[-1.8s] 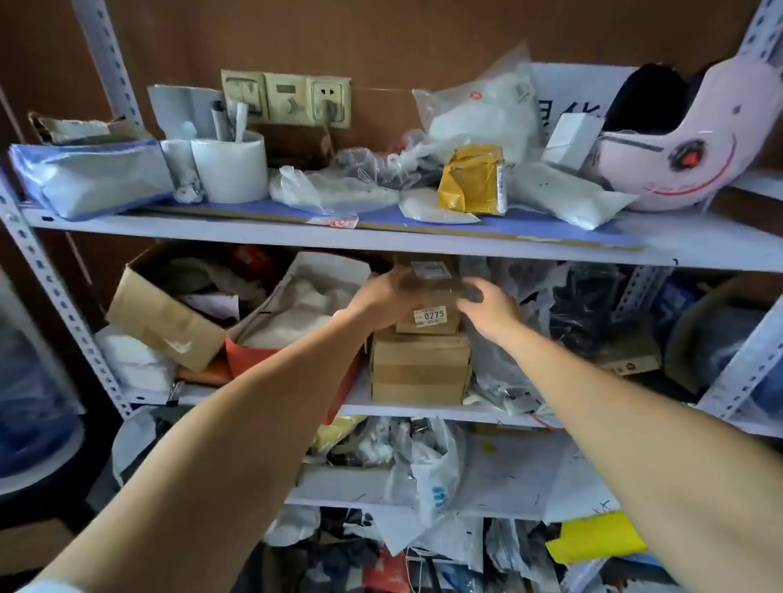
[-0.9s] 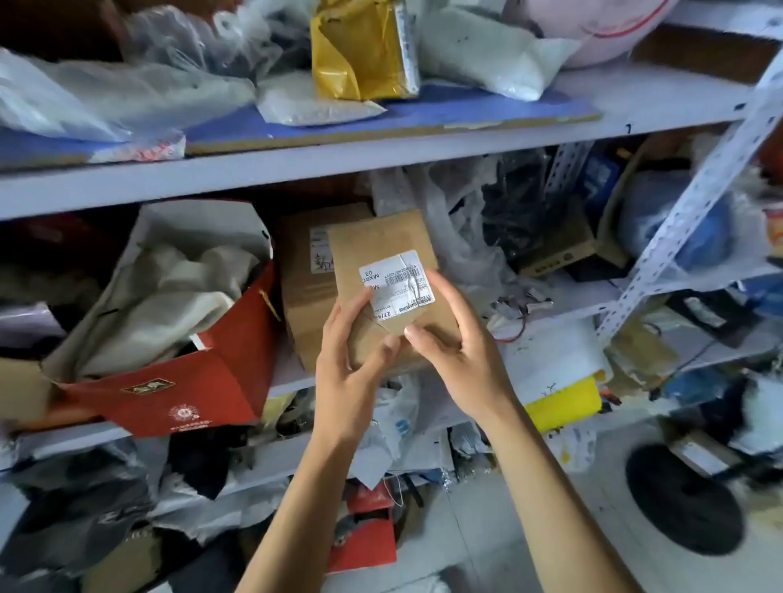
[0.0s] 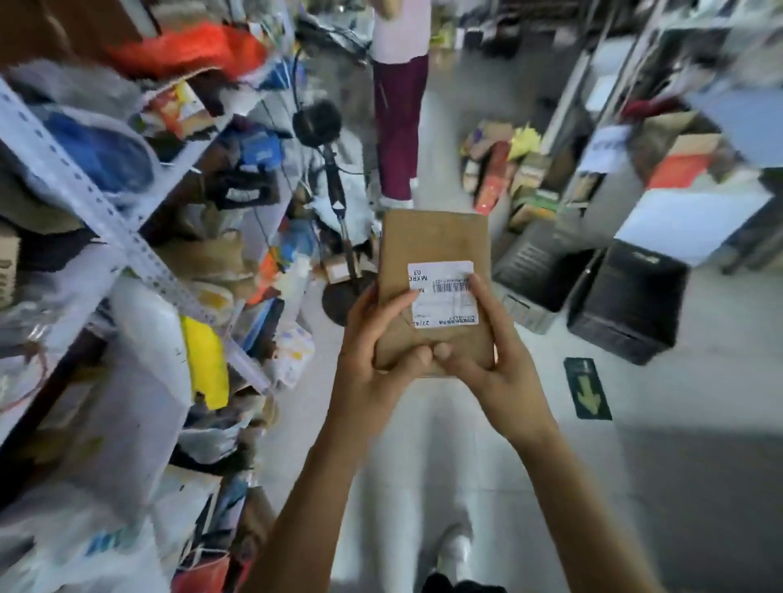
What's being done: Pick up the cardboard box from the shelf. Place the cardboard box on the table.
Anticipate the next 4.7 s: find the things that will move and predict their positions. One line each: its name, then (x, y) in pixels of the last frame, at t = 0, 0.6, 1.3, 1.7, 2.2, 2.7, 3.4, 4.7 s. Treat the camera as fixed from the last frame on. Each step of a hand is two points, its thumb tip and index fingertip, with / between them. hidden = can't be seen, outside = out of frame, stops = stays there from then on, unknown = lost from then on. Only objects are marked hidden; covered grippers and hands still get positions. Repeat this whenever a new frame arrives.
small sealed cardboard box: (434, 291) (687, 243) outside outside outside outside outside outside
left hand: (428, 346)/(419, 292) (663, 268)/(676, 235) outside outside outside outside outside outside
right hand: (437, 346)/(466, 277) (673, 273)/(728, 235) outside outside outside outside outside outside

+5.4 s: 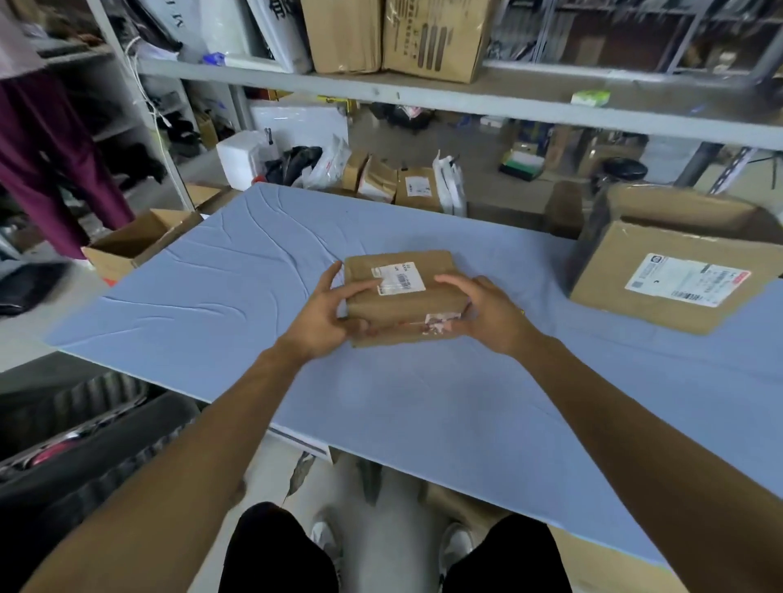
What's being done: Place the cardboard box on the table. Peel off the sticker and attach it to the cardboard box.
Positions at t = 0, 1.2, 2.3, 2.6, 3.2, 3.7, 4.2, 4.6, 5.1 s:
small sealed cardboard box: (401, 297) (387, 282) stops
yellow and red fragile sticker: hidden (507, 316) (526, 308) (456, 371) (440, 384) (444, 379) (437, 384) (439, 383) (449, 377)
left hand: (363, 328)/(376, 283) (493, 327)/(493, 307) (502, 328)/(496, 307) (443, 362)/(447, 355) (438, 368)/(446, 357) (437, 369)/(439, 358) (438, 370)/(443, 370) (443, 372)/(437, 361) (445, 376)/(446, 372)
right hand: (446, 327)/(437, 279) (513, 322)/(520, 310) (536, 312)/(537, 322) (467, 367)/(469, 360) (451, 376)/(453, 379) (458, 372)/(460, 375) (450, 383)/(450, 386) (457, 377)/(448, 383) (456, 378)/(448, 379)

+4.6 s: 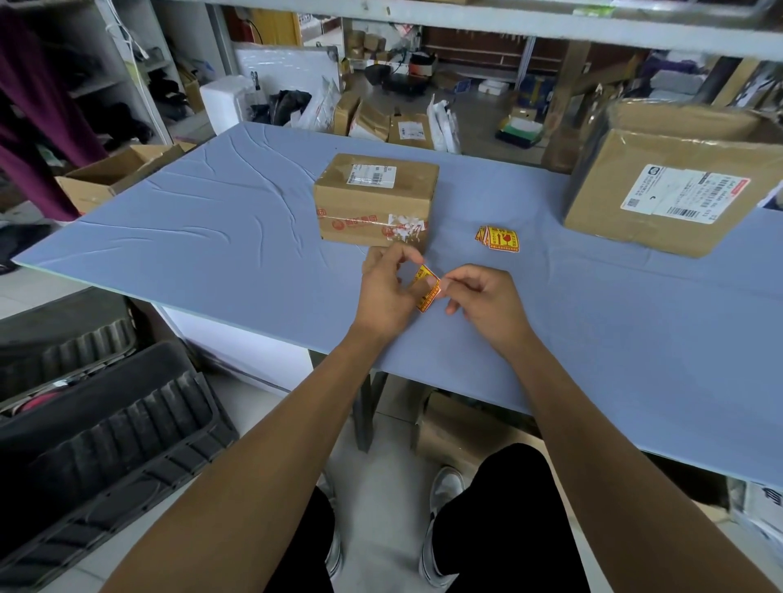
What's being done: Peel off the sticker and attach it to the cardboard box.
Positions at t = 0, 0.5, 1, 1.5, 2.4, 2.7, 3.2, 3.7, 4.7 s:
yellow and red fragile sticker: (427, 289) (438, 282) (437, 283) (434, 267) (412, 267) (398, 247) (406, 232) stops
white sticker backing paper: hidden hidden hidden (464, 279) (434, 276) (423, 274) stops
left hand: (432, 278)/(425, 265) (434, 281)/(435, 278) (436, 283)/(435, 285) (405, 264)/(412, 268) (396, 263)/(394, 248) (378, 235)/(383, 237) (394, 222)/(385, 224) (393, 217)/(380, 225) (398, 241)/(356, 176)
right hand: (446, 282)/(437, 289) (445, 283)/(436, 283) (448, 284)/(436, 287) (497, 285)/(490, 294) (428, 266)/(423, 273) (409, 241)/(414, 252) (416, 222)/(431, 240) (409, 225)/(422, 184) (405, 242)/(419, 186)

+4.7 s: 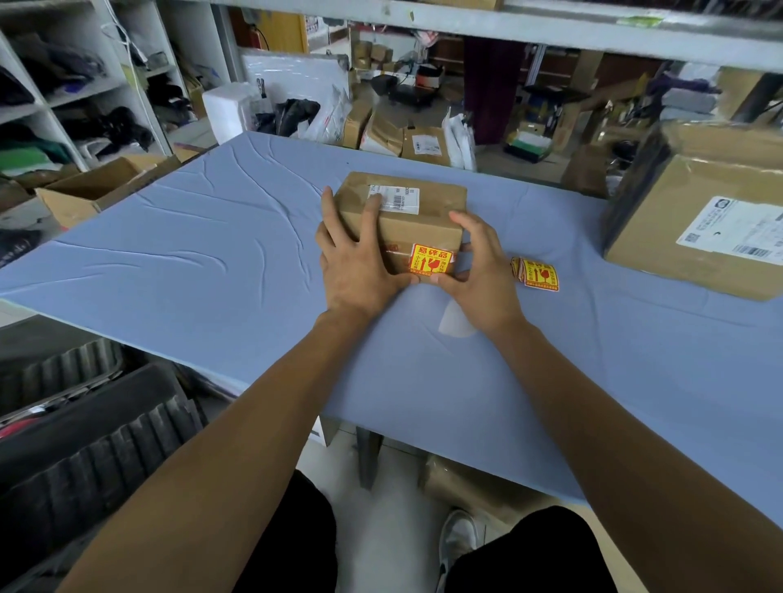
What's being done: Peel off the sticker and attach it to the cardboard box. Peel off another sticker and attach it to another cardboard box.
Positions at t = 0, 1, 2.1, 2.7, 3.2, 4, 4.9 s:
white sticker backing paper: (456, 320) (481, 357) (475, 360) (507, 353) (772, 172) hidden hidden
left hand: (423, 277)/(376, 201) (483, 362)/(482, 363) (474, 351)/(471, 358) (500, 346)/(500, 355) (746, 170)/(760, 184) (676, 120)/(660, 126) (367, 239)/(370, 184)
right hand: (431, 278)/(450, 215) (491, 344)/(490, 345) (475, 358)/(477, 356) (509, 355)/(514, 362) outside (750, 117)/(737, 133) (433, 239)/(448, 189)

